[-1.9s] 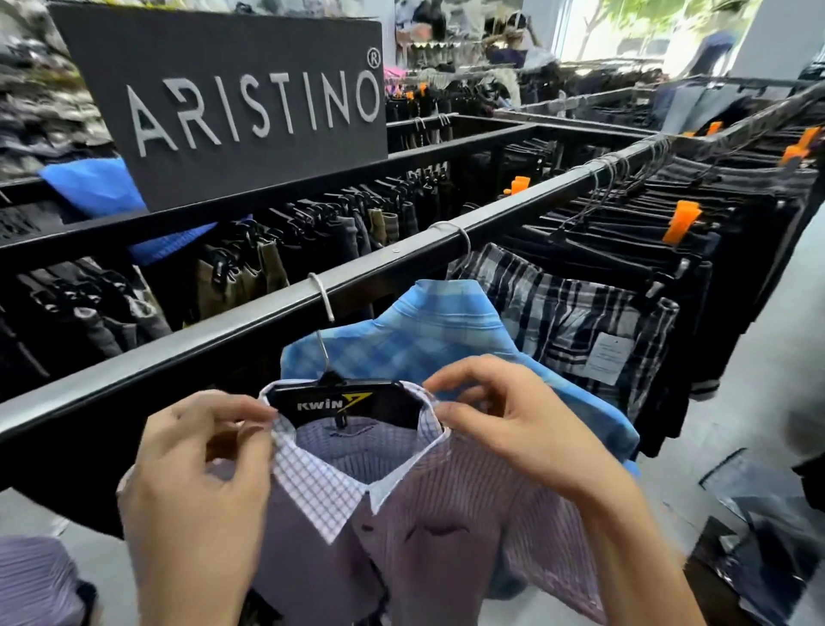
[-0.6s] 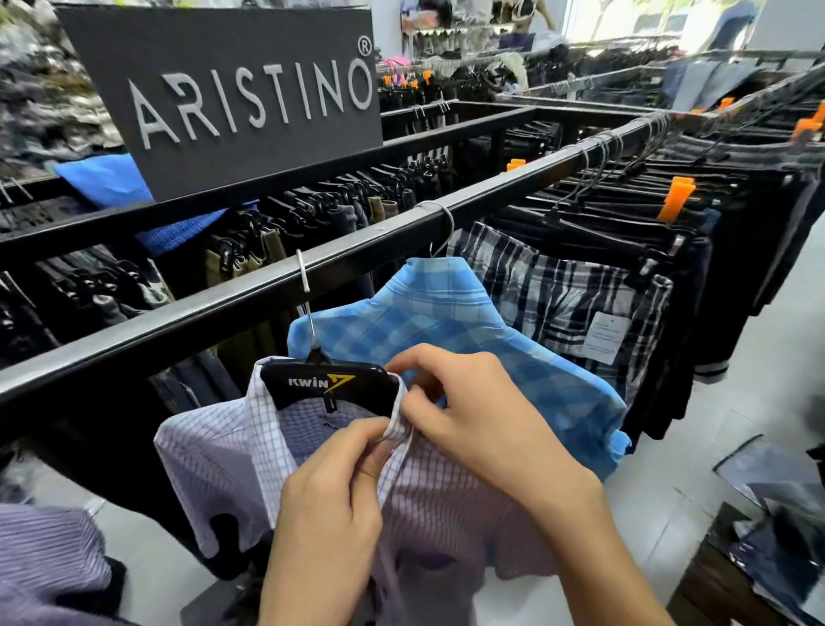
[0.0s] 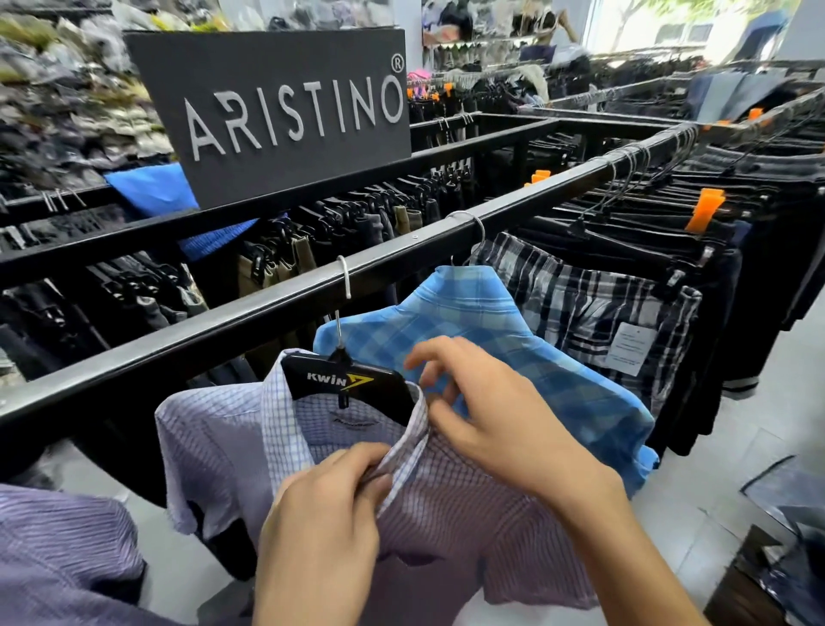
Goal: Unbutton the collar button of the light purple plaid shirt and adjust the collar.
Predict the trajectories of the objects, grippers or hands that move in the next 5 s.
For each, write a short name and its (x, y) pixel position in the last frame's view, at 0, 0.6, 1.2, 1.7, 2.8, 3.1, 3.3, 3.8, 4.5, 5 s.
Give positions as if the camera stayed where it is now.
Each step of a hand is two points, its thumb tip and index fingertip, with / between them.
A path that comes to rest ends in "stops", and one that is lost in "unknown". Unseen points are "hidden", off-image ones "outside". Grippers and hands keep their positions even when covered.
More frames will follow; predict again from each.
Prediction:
light purple plaid shirt on black hanger: (406, 516) (438, 514) (439, 519) (424, 516) (417, 517) (402, 515) (395, 523) (427, 536) (403, 536) outside
left hand: (386, 477)/(396, 441) (426, 412)/(413, 436) (400, 447)/(420, 431) (370, 451)/(377, 436) (295, 362)/(339, 308) (291, 366)/(310, 353) (308, 359)/(334, 334) (296, 398)/(329, 388) (231, 405)/(238, 422) (239, 550)/(232, 521)
right hand: (434, 399)/(402, 369) (446, 402)/(415, 380) (421, 430)/(387, 397) (424, 434)/(442, 393) (353, 359)/(344, 357) (337, 355)/(323, 358) (335, 347)/(318, 345) (372, 357)/(354, 377) (395, 369)/(406, 378) (347, 496)/(327, 471)

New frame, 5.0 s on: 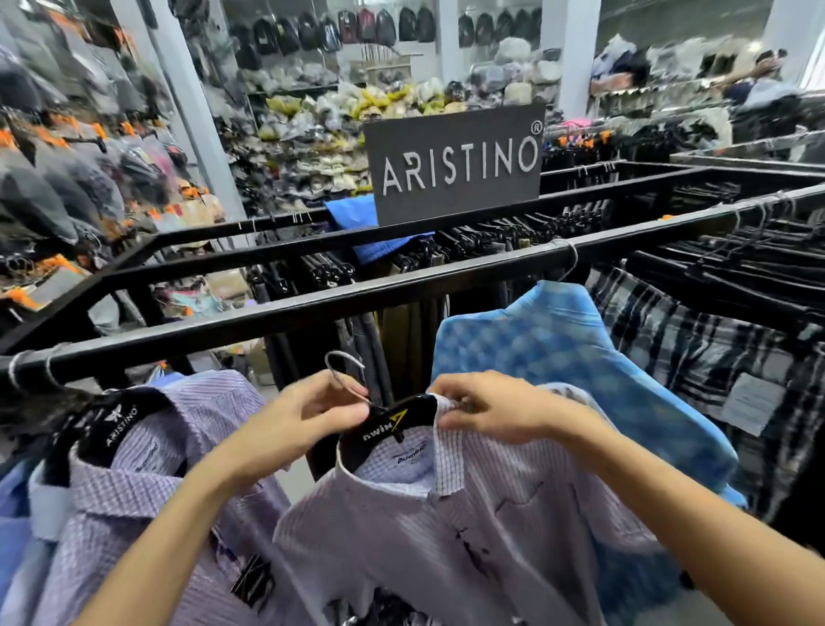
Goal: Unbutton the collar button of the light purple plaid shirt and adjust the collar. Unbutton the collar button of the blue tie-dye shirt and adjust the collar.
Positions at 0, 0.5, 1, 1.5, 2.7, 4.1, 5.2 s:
light purple plaid shirt on black hanger: (451, 542) outside outside (241, 607) (287, 451) stops
blue checked tie-dye shirt on hanger: (586, 394) (586, 394) (586, 394) (586, 394) (586, 394) (581, 447) (509, 491)
left hand: (372, 411)/(370, 400) (323, 425)/(320, 452) (221, 341)/(170, 367) (152, 313)/(124, 341) (359, 351)/(364, 355) (552, 341)/(544, 320) (453, 360)/(450, 367)
right hand: (436, 422)/(426, 403) (365, 464)/(361, 461) (195, 462)/(224, 432) (182, 406)/(199, 409) (351, 393)/(337, 382) (567, 355)/(574, 331) (561, 403)/(574, 410)

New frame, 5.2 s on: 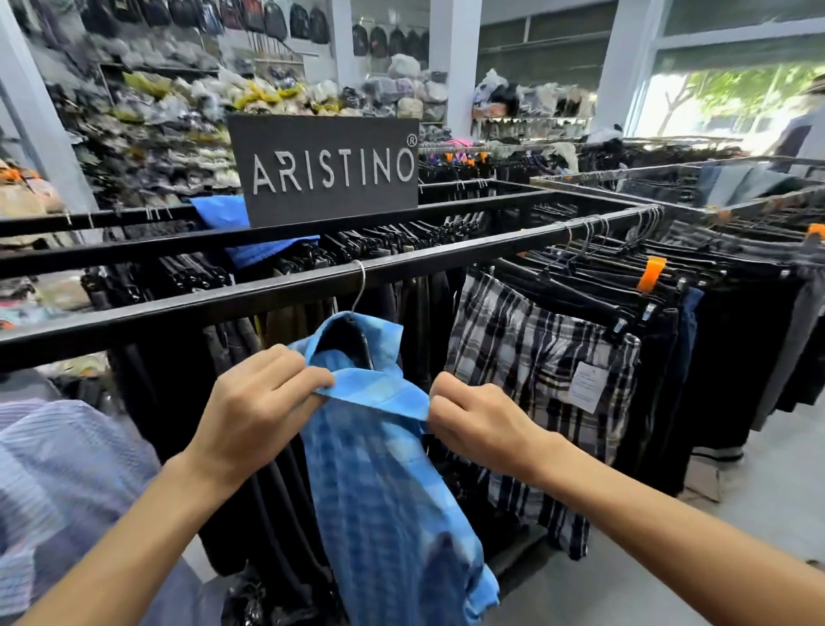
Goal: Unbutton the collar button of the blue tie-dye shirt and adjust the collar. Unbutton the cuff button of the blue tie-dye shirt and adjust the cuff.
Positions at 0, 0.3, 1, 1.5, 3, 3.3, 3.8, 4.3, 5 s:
blue checked tie-dye shirt on hanger: (380, 497) (368, 477) (373, 453) (373, 474) (386, 456) (370, 465) (373, 483) (375, 470) (394, 521)
left hand: (322, 369)/(319, 376) (289, 377)/(300, 375) (319, 316)/(322, 334) (317, 342)/(330, 326) (348, 367)/(341, 369) (342, 353)/(322, 360) (317, 412)/(322, 387) (410, 540)/(417, 526) outside
right hand: (430, 403)/(439, 408) (416, 423)/(411, 418) (366, 325)/(367, 334) (363, 310)/(362, 325) (356, 348)/(357, 330) (352, 363)/(354, 361) (398, 413)/(400, 417) (413, 500)/(407, 510) outside

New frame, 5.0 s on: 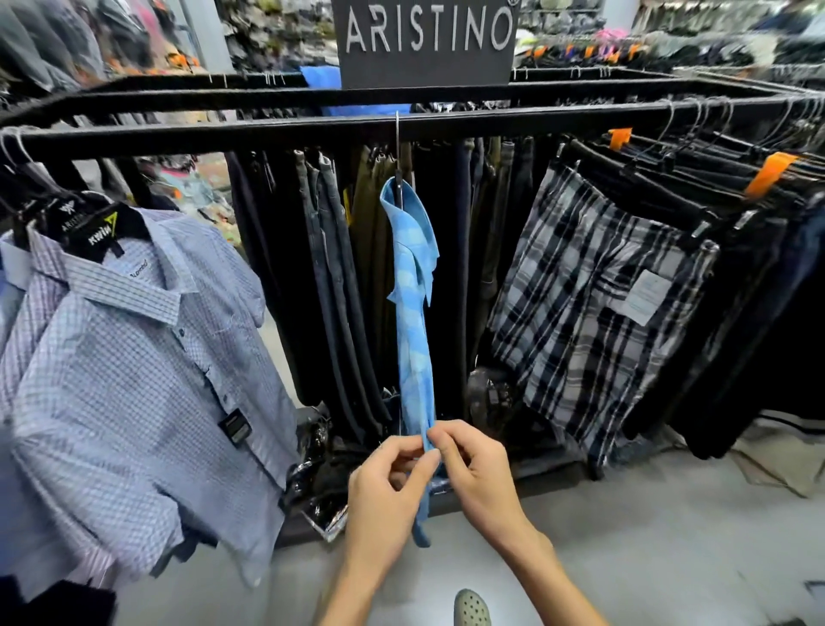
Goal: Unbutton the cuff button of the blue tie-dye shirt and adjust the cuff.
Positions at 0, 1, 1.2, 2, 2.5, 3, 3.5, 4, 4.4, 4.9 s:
blue checked tie-dye shirt on hanger: (414, 348) (405, 352) (406, 354) (411, 367) (415, 364) (412, 364) (412, 372) (415, 364) (413, 355) (407, 353)
left hand: (434, 454)/(437, 444) (417, 534)/(416, 540) (415, 537)/(410, 546) (427, 580)/(411, 602) (422, 509)/(422, 508) (411, 500)/(412, 510) (351, 467)/(337, 438) (419, 560)/(444, 552) (494, 616)/(475, 583) (421, 408)/(412, 425)
right hand: (435, 431)/(423, 435) (431, 518)/(433, 514) (431, 526)/(426, 520) (416, 572)/(424, 565) (443, 503)/(439, 495) (441, 497)/(447, 499) (454, 509)/(448, 503) (453, 562)/(438, 558) (413, 491)/(430, 475) (407, 500)/(426, 513)

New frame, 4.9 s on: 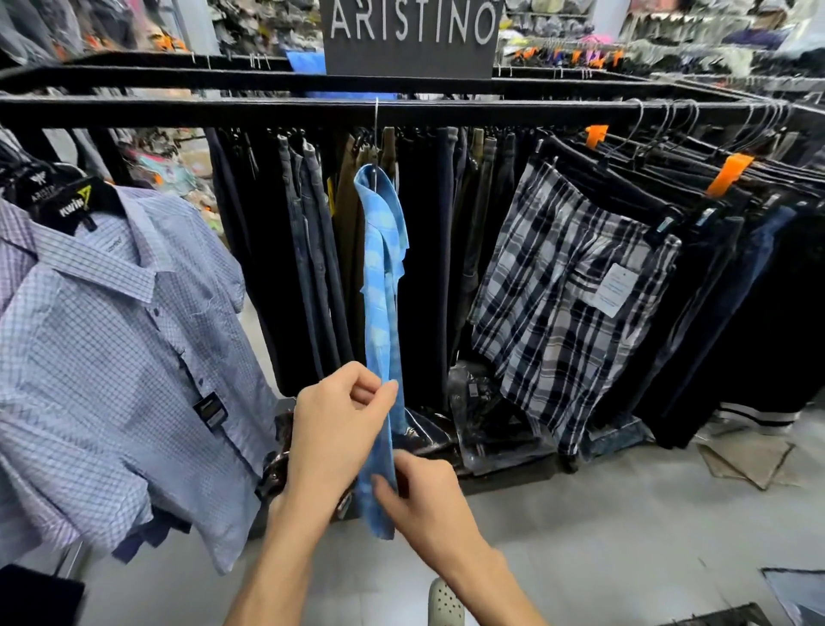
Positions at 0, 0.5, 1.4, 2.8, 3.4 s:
blue checked tie-dye shirt on hanger: (382, 336) (381, 332) (376, 300) (320, 282) (145, 368)
left hand: (392, 385)/(382, 401) (386, 301)/(364, 297) (387, 199)/(371, 201) (298, 240)/(290, 244) (64, 269)/(45, 271)
right hand: (376, 475)/(394, 488) (368, 389)/(374, 351) (390, 170)/(380, 166) (286, 190)/(305, 202) (51, 194)/(84, 209)

